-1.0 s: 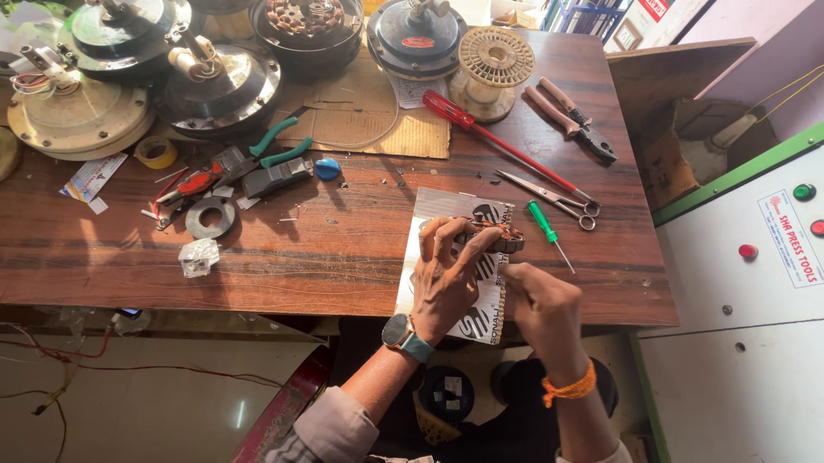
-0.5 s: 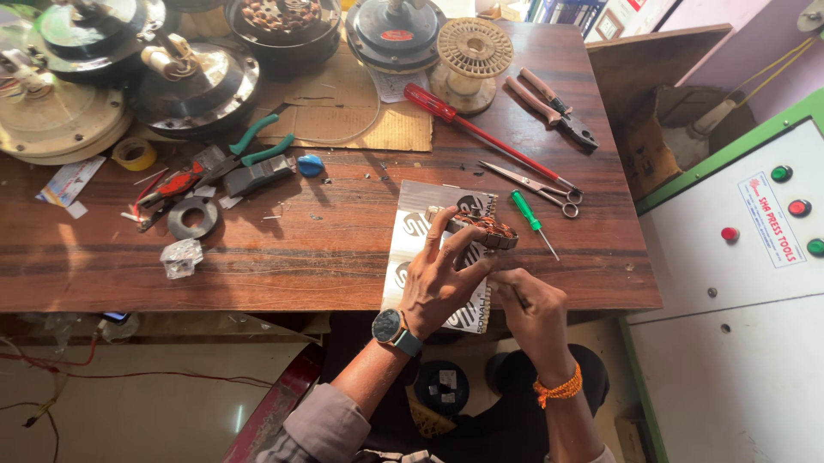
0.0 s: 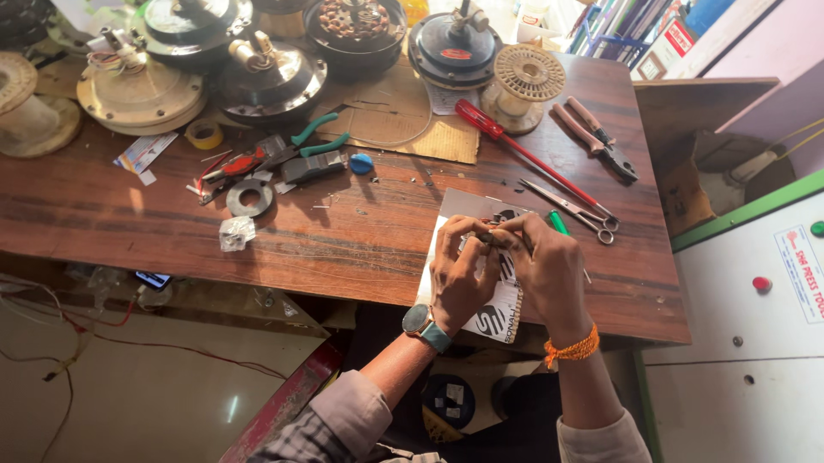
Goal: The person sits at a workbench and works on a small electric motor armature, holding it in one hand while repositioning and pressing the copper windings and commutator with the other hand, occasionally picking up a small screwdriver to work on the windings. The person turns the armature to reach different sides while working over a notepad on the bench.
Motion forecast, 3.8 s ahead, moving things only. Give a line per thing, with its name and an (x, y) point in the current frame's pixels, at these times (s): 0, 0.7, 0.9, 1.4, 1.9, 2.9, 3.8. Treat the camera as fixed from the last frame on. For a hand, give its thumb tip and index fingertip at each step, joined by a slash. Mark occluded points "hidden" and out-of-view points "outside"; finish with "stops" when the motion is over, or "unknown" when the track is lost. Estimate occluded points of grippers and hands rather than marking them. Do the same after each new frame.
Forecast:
small copper-wound motor armature: (496, 231) (515, 239) (514, 241) (513, 238) (519, 240) (498, 234) (516, 240)
left hand: (493, 247)/(488, 245) (521, 265)/(524, 228) (520, 262)/(520, 230) (497, 252)/(515, 225) (512, 269)/(538, 257) (506, 252)/(500, 247) (489, 259)/(531, 233)
right hand: (498, 232)/(506, 229) (550, 238)/(551, 236) (536, 261)/(537, 251) (527, 263)/(526, 256) (522, 279)/(521, 272) (510, 218)/(515, 217) (554, 278)/(545, 266)

